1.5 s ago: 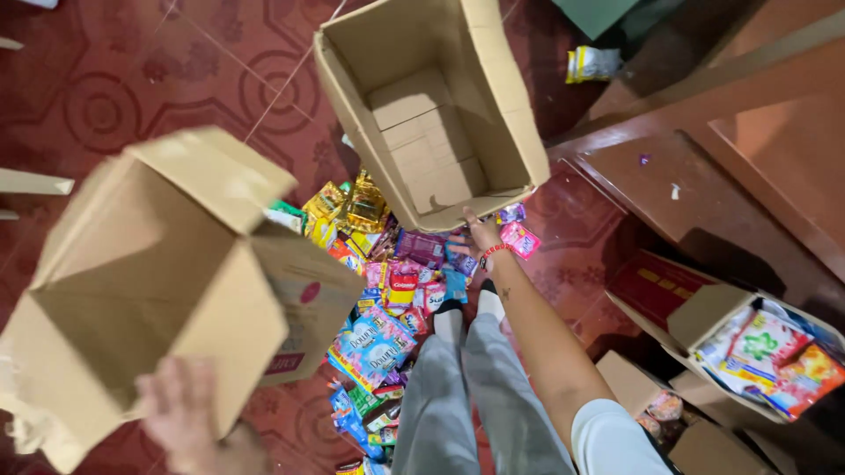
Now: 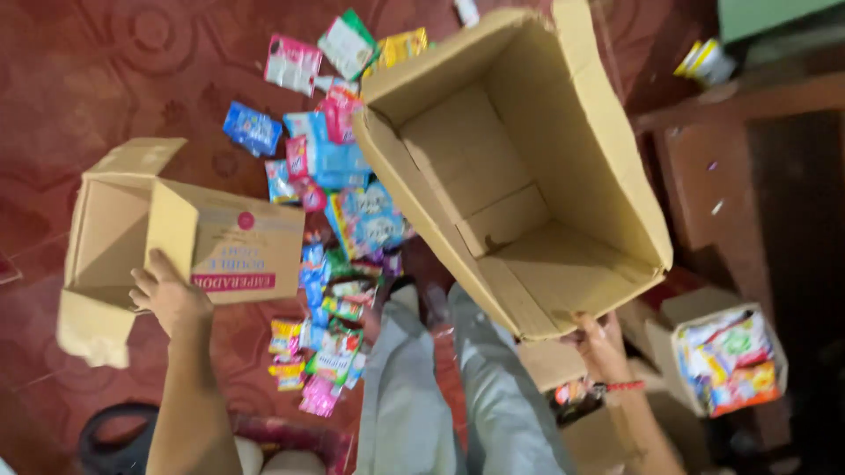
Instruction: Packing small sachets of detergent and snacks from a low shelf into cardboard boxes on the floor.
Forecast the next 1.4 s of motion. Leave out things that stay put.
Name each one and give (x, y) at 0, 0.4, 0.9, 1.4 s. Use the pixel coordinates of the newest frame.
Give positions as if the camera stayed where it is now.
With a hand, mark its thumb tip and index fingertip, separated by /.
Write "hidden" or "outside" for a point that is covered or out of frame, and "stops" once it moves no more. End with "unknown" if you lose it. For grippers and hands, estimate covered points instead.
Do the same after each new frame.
large plain open cardboard box: (512, 178) (473, 208) (249, 247) (227, 231)
Emperador printed cardboard box: (178, 244) (173, 276) (29, 344) outside
left hand: (188, 284)/(151, 247) (132, 320)/(78, 310) (106, 334)/(57, 348) (196, 369)/(203, 363)
right hand: (580, 313)/(586, 294) (563, 347)/(565, 328) (412, 327)/(418, 285) (377, 297)/(382, 261)

